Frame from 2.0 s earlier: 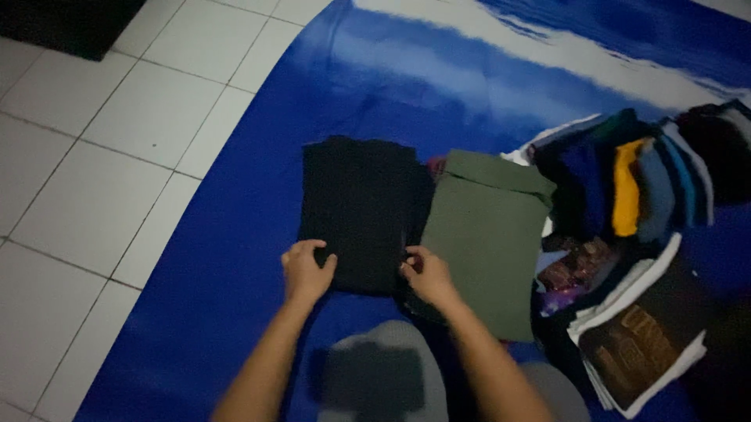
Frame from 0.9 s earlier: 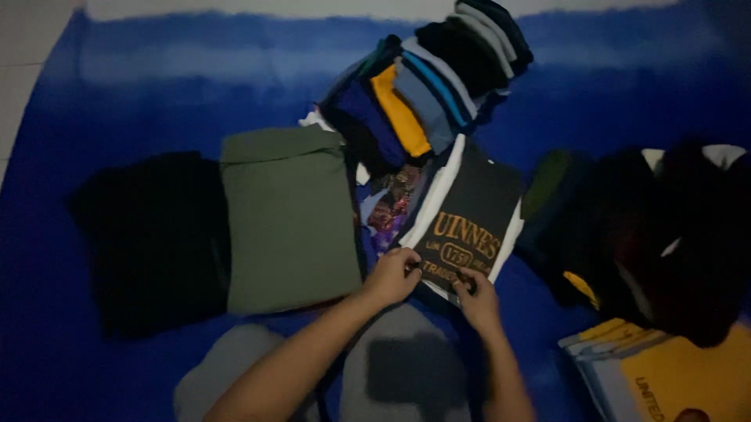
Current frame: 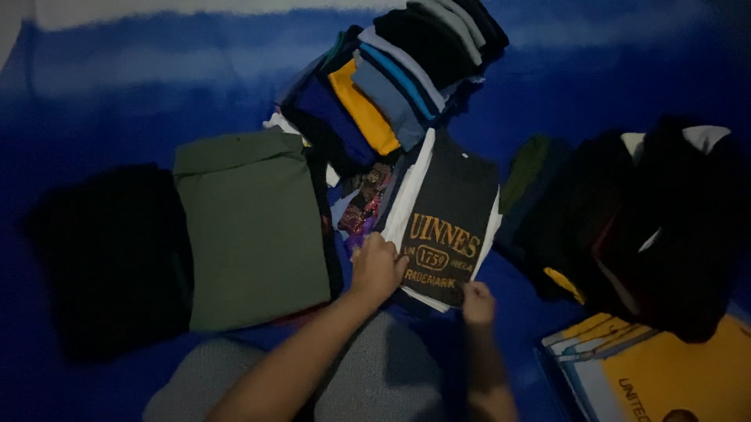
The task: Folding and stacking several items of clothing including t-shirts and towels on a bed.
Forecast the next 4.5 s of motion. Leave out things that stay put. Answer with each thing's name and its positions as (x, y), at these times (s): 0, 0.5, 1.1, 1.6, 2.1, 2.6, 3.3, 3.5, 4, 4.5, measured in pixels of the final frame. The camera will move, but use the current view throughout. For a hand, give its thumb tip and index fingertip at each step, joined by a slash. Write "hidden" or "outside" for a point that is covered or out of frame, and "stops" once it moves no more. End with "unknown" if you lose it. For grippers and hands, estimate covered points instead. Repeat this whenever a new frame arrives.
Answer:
dark Guinness t-shirt: (452, 223) (447, 235) (438, 252) (395, 291) (87, 378) outside (137, 279) (122, 291) (78, 280) (78, 280)
left hand: (405, 262)/(393, 261) (405, 266)/(393, 252) (407, 254)/(409, 255) (367, 248)/(371, 257) (82, 307)/(113, 293) outside (149, 333)/(133, 331) (131, 342)/(93, 337) (203, 299)/(196, 291) (317, 280)/(314, 269)
right hand: (465, 284)/(464, 287) (478, 298)/(472, 274) (470, 281)/(463, 269) (477, 257)/(461, 255) (252, 273)/(237, 264) (108, 227)/(109, 222) (221, 303)/(224, 296) (222, 305)/(230, 293) (265, 283)/(266, 274) (376, 265)/(385, 254)

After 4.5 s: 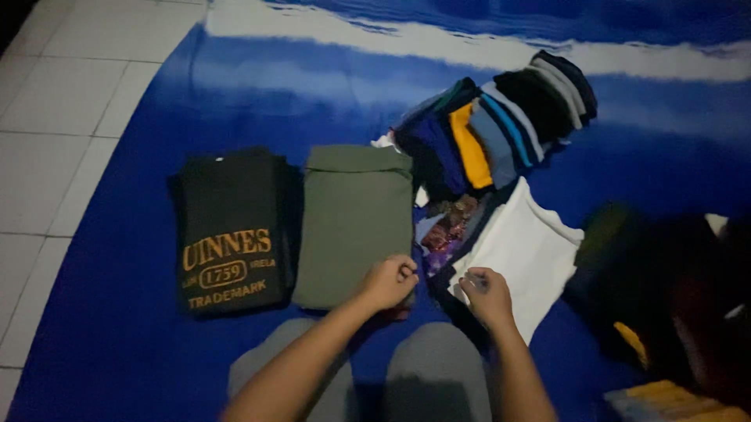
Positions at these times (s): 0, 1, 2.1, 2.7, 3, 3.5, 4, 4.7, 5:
white folded cloth: (526, 256) (527, 254) (525, 254) (486, 269) (424, 232) (358, 217) stops
left hand: (415, 279)/(411, 268) (454, 290)/(448, 272) (489, 268)/(494, 262) (426, 240)/(438, 230) (362, 211)/(376, 195) (316, 278)/(317, 269) (381, 268)/(374, 234) (385, 271)/(378, 237) (456, 279)/(451, 256)
right hand: (461, 281)/(469, 274) (457, 306)/(488, 275) (511, 310)/(506, 312) (533, 285)/(516, 275) (477, 233)/(468, 222) (398, 269)/(405, 259) (426, 268)/(433, 256) (447, 300)/(493, 267) (445, 304)/(485, 270)

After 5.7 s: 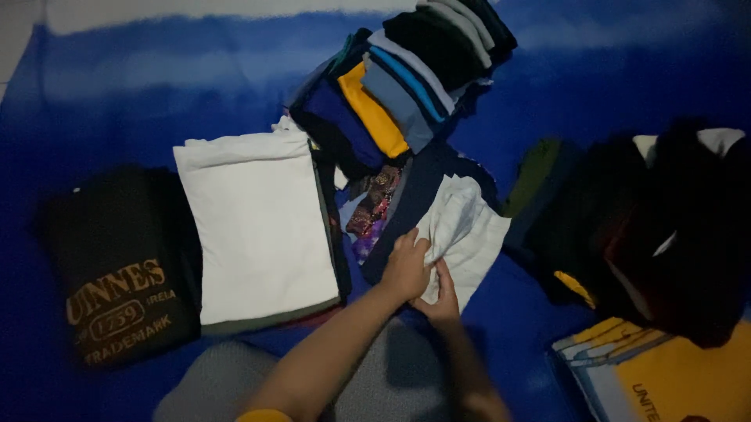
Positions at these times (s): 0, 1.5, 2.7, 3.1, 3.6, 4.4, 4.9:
pale striped folded top: (462, 240) (259, 233) (251, 225) (261, 234) stops
navy folded garment: (420, 193) (420, 193) (420, 193) (420, 193) (420, 193) (433, 212) (438, 238)
left hand: (428, 264)/(425, 245) (251, 264)/(241, 255) (291, 235)/(275, 206) (290, 234)/(275, 207) (324, 243)/(307, 214) (396, 261)/(378, 236) (422, 281)/(435, 262)
right hand: (407, 296)/(434, 254) (332, 231)/(337, 219) (304, 214)/(328, 182) (331, 220)/(328, 195) (417, 278)/(430, 245) (449, 274)/(457, 264) (489, 276)/(477, 265)

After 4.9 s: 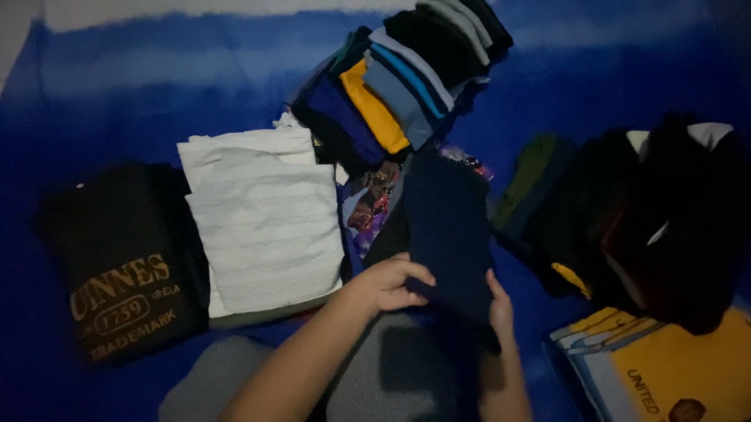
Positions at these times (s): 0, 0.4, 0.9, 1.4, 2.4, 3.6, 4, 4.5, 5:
navy folded garment: (449, 240) (436, 285) (306, 211) (284, 230) (283, 199) (278, 191) (269, 189) stops
left hand: (429, 282)/(441, 263) (368, 224)/(409, 234) (263, 211)/(280, 191) (265, 266)/(255, 251) (258, 148)/(251, 121) (232, 147)/(221, 142) (242, 155)/(248, 131) (249, 140)/(245, 133) (249, 155)/(256, 128)
right hand: (492, 277)/(479, 267) (480, 255)/(473, 256) (369, 221)/(372, 170) (339, 264)/(342, 243) (315, 141)/(314, 120) (345, 130)/(350, 127) (321, 136)/(309, 122) (317, 135)/(316, 127) (305, 147)/(306, 122)

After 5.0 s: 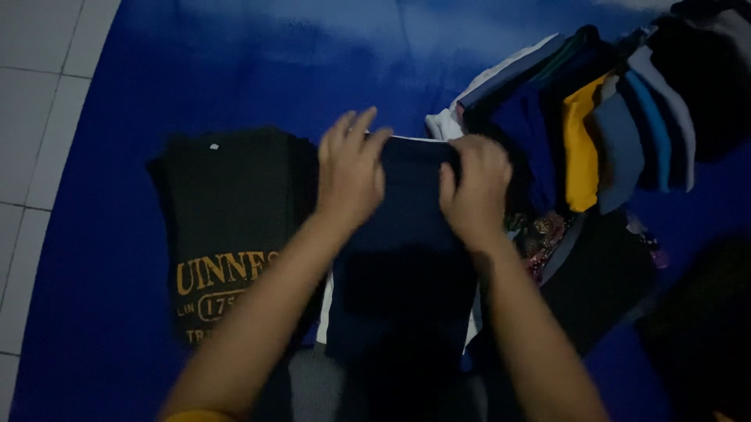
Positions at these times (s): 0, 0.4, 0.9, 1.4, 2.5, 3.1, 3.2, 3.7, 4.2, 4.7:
navy folded garment: (401, 244) (397, 273) stops
charcoal folded garment: (598, 275) (598, 275) (598, 275) (556, 279) (553, 278) (594, 413) outside outside (175, 349) (234, 232)
left hand: (367, 164)/(387, 132) (403, 191)/(390, 151) (437, 295)/(447, 263) (506, 335)/(494, 288) (535, 334)/(528, 302) outside outside outside (5, 404)/(35, 332) (187, 331)/(186, 311)
right hand: (440, 171)/(454, 140) (422, 194)/(442, 159) (524, 307)/(524, 284) (547, 354)/(549, 334) (552, 333)/(543, 333) outside/(673, 415) outside outside (179, 378)/(191, 314) (281, 308)/(300, 266)

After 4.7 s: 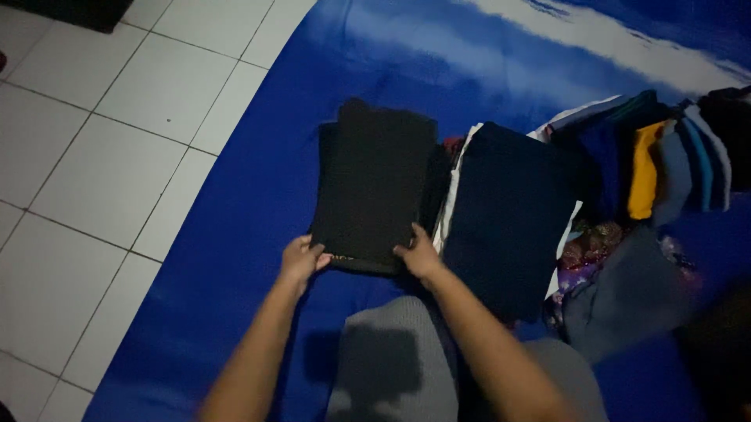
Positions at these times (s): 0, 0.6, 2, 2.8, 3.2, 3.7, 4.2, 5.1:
grey-blue folded cloth: (628, 293) (628, 293) (583, 275) (610, 294) (633, 322) (641, 331) (464, 272) (358, 179)
left hand: (324, 248)/(322, 236) (319, 256)/(314, 249) (541, 283)/(532, 258) (585, 298)/(587, 301) (596, 306)/(598, 305) (576, 294)/(593, 290) (394, 247)/(409, 232) (305, 243)/(313, 236)
right hand: (395, 249)/(412, 224) (409, 271)/(413, 243) (560, 316)/(559, 319) (600, 331)/(570, 337) (664, 351)/(633, 337) (708, 334)/(685, 311) (531, 256)/(511, 241) (379, 241)/(398, 214)

